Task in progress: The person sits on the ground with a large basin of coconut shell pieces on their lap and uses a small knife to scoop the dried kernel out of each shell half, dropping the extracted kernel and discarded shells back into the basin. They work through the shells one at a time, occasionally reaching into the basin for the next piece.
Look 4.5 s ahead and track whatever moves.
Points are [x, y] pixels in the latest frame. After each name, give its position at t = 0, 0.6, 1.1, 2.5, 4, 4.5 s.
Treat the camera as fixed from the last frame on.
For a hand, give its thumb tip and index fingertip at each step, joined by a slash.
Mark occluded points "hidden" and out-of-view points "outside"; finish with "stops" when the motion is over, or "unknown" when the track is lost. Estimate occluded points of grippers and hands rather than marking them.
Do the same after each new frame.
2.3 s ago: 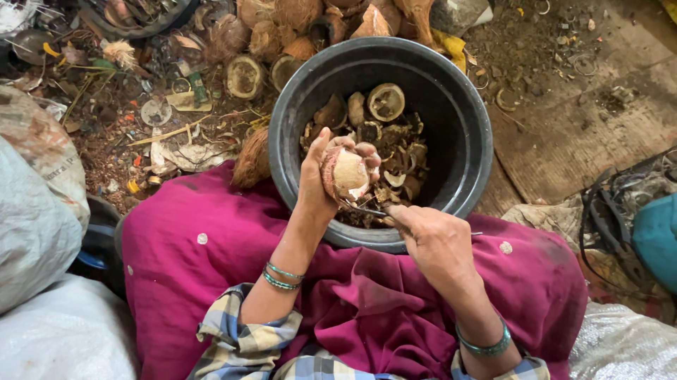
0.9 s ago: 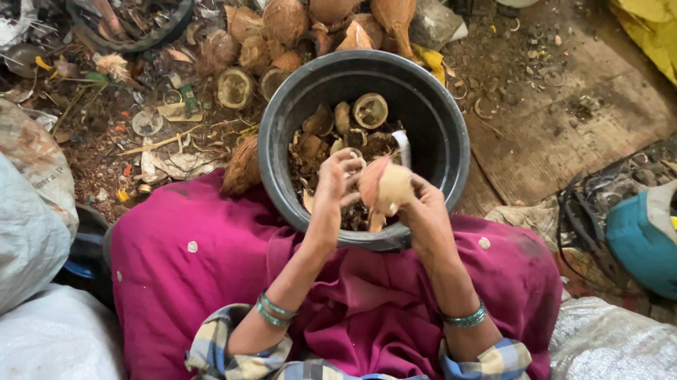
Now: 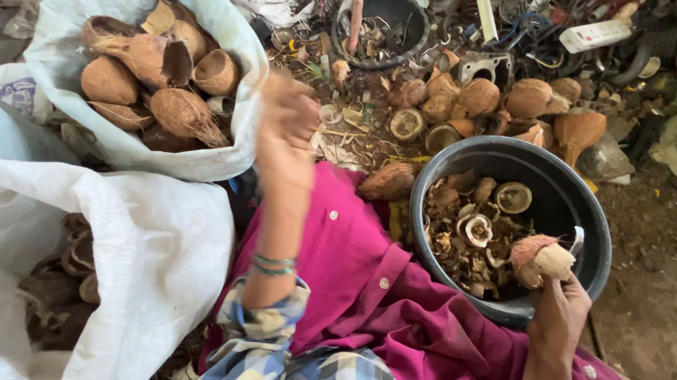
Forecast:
coconut shell half with kernel: [541, 261] [521, 273] [488, 245] [471, 226] [460, 245] [462, 246]
small metal knife: [575, 245] [565, 261] [527, 256] [500, 270] [468, 271] [471, 278]
left hand: [289, 117]/[309, 110] [501, 218]/[514, 224] [467, 209]/[501, 222] [453, 187]/[489, 214] [441, 188]/[486, 230] [447, 189]/[489, 231]
right hand: [552, 265]/[544, 263] [544, 276]/[537, 266] [526, 277]/[510, 267] [520, 299]/[518, 273] [487, 294]/[487, 284] [503, 306]/[494, 288]

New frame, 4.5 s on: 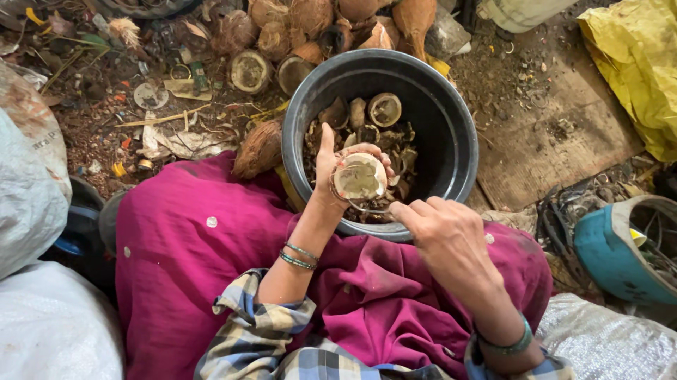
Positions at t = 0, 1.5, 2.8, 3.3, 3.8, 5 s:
coconut shell half with kernel: [359, 176] [363, 169] [360, 168] [361, 169] [363, 165] [373, 179]
small metal knife: [376, 211] [371, 200] [366, 197] [367, 201] [373, 203] [379, 211]
left hand: [322, 125]/[375, 153] [305, 129]/[365, 145] [311, 127]/[364, 142] [309, 134]/[365, 145] [328, 127]/[375, 137] [333, 137]/[388, 165]
right hand: [410, 223]/[397, 211] [392, 212]/[387, 209] [379, 210]/[383, 209] [380, 212]/[383, 209] [387, 215]/[390, 207] [396, 219]/[396, 217]

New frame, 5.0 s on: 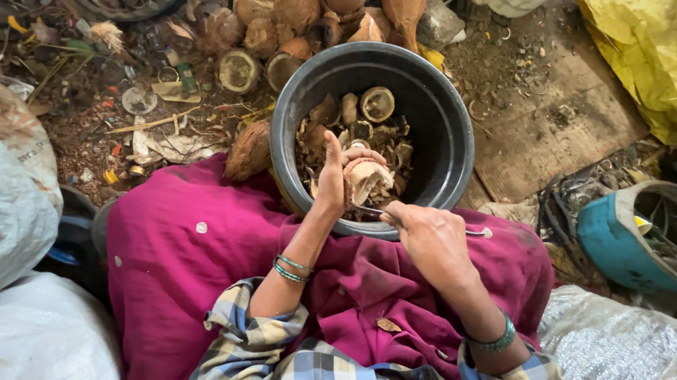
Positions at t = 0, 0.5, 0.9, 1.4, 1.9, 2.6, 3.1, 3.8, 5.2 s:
coconut shell half with kernel: [366, 177] [356, 164] [348, 156] [351, 144] [393, 165] [413, 157] [416, 157] [415, 166] [351, 147]
small metal knife: [372, 210] [364, 207] [360, 200] [400, 149] [408, 127] [433, 124] [430, 122] [428, 127] [405, 159]
left hand: [323, 136]/[381, 162] [322, 132]/[364, 148] [305, 129]/[345, 132] [309, 122]/[358, 121] [360, 145]/[372, 129] [382, 327]/[393, 313] [284, 272]/[294, 256] [340, 135]/[348, 121] [318, 109]/[363, 116]
right hand: [390, 218]/[391, 216] [387, 220]/[381, 218] [380, 215]/[374, 206] [401, 168]/[406, 151] [404, 157]/[408, 149] [422, 148]/[430, 147] [435, 155]/[433, 141] [419, 154]/[415, 148] [424, 170]/[426, 162]

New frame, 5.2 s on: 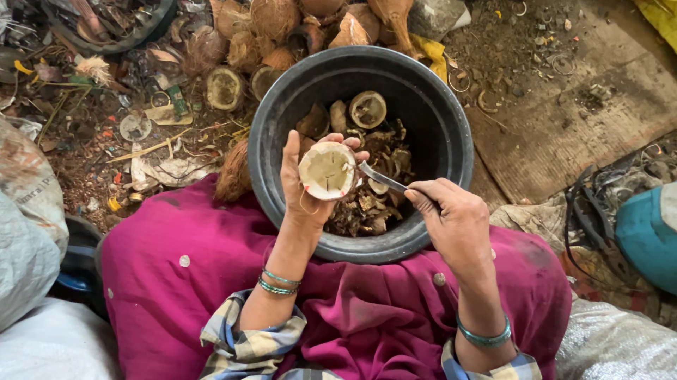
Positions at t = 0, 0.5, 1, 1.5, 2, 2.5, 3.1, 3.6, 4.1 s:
coconut shell half with kernel: [328, 170] [336, 141] [329, 166] [331, 175] [333, 176] [339, 185] [339, 183] [334, 177] [316, 165]
small metal knife: [387, 180] [398, 171] [360, 204] [354, 214] [357, 213] [356, 219] [348, 216] [345, 213] [345, 197]
left hand: [289, 133]/[338, 136] [308, 137]/[331, 122] [297, 135]/[331, 134] [283, 133]/[334, 144] [281, 137]/[334, 145] [289, 133]/[349, 156] [278, 137]/[347, 156] [262, 143]/[331, 149] [255, 150]/[309, 139]
right hand: [408, 193]/[412, 183] [414, 188]/[416, 172] [390, 221]/[377, 201] [387, 227]/[371, 209] [388, 225]/[381, 208] [393, 230]/[374, 215] [373, 231]/[365, 220] [373, 227]/[362, 217] [376, 214]/[366, 206]

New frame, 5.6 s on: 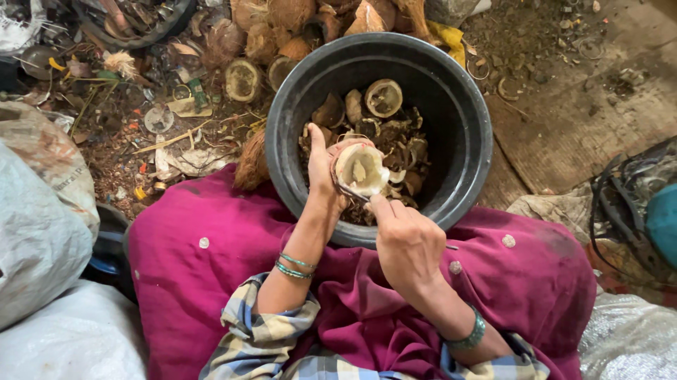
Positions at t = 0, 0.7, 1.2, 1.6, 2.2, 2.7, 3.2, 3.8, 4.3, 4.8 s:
coconut shell half with kernel: [359, 170] [350, 153] [357, 160] [362, 174] [353, 169] [368, 178] [361, 172] [364, 177] [373, 184] [375, 180]
small metal knife: [355, 194] [353, 182] [361, 186] [384, 193] [366, 203] [389, 201] [383, 195] [385, 196] [398, 203] [393, 193]
left hand: [307, 125]/[368, 143] [280, 128]/[343, 125] [316, 115]/[359, 132] [357, 150]/[373, 146] [343, 149]/[349, 141] [356, 150]/[378, 150] [355, 158]/[365, 148] [354, 148]/[372, 151] [390, 186]/[388, 164] [382, 191]/[384, 166]
right hand: [385, 216]/[376, 202] [374, 194]/[375, 196] [388, 199]/[380, 196] [390, 209]/[395, 208] [369, 205]/[383, 213] [402, 209]/[403, 208] [391, 210]/[393, 214] [393, 210]/[395, 213] [404, 213]/[408, 216] [407, 203]/[406, 204]

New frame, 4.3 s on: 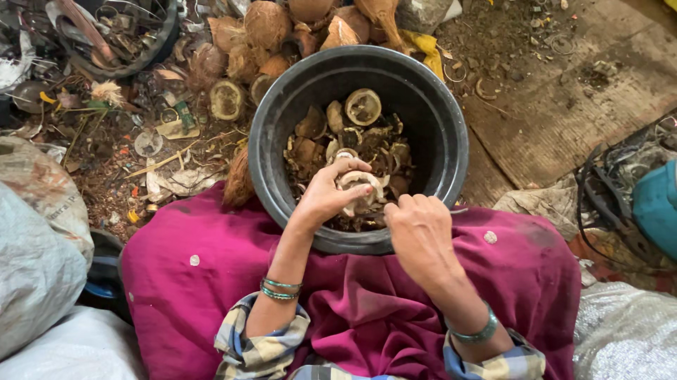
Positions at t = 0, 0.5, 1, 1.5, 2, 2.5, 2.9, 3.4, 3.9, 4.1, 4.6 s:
coconut shell half with kernel: [358, 190] [358, 187] [357, 185] [346, 181] [354, 174] [344, 167] [355, 174] [353, 182] [333, 189] [321, 175] [332, 173]
small metal knife: [382, 207] [378, 198] [381, 194] [379, 193] [383, 172] [370, 166] [377, 168] [375, 172] [395, 179] [381, 176] [363, 169]
left hand: [374, 191]/[370, 170] [366, 197]/[365, 172] [371, 186]/[360, 166] [369, 184]/[357, 165] [377, 195]/[357, 139] [370, 182]/[331, 134] [367, 190]/[353, 147] [361, 200]/[356, 158] [342, 205]/[343, 164] [332, 190]/[321, 151] [351, 199]/[327, 149]
right hand: [389, 216]/[393, 220] [392, 207]/[391, 207] [380, 200]/[392, 204] [388, 204]/[394, 208] [398, 187]/[398, 188] [391, 191]/[388, 176] [389, 187]/[389, 188] [398, 191]/[396, 189] [409, 190]/[411, 189] [401, 184]/[403, 185] [385, 189]/[377, 170]

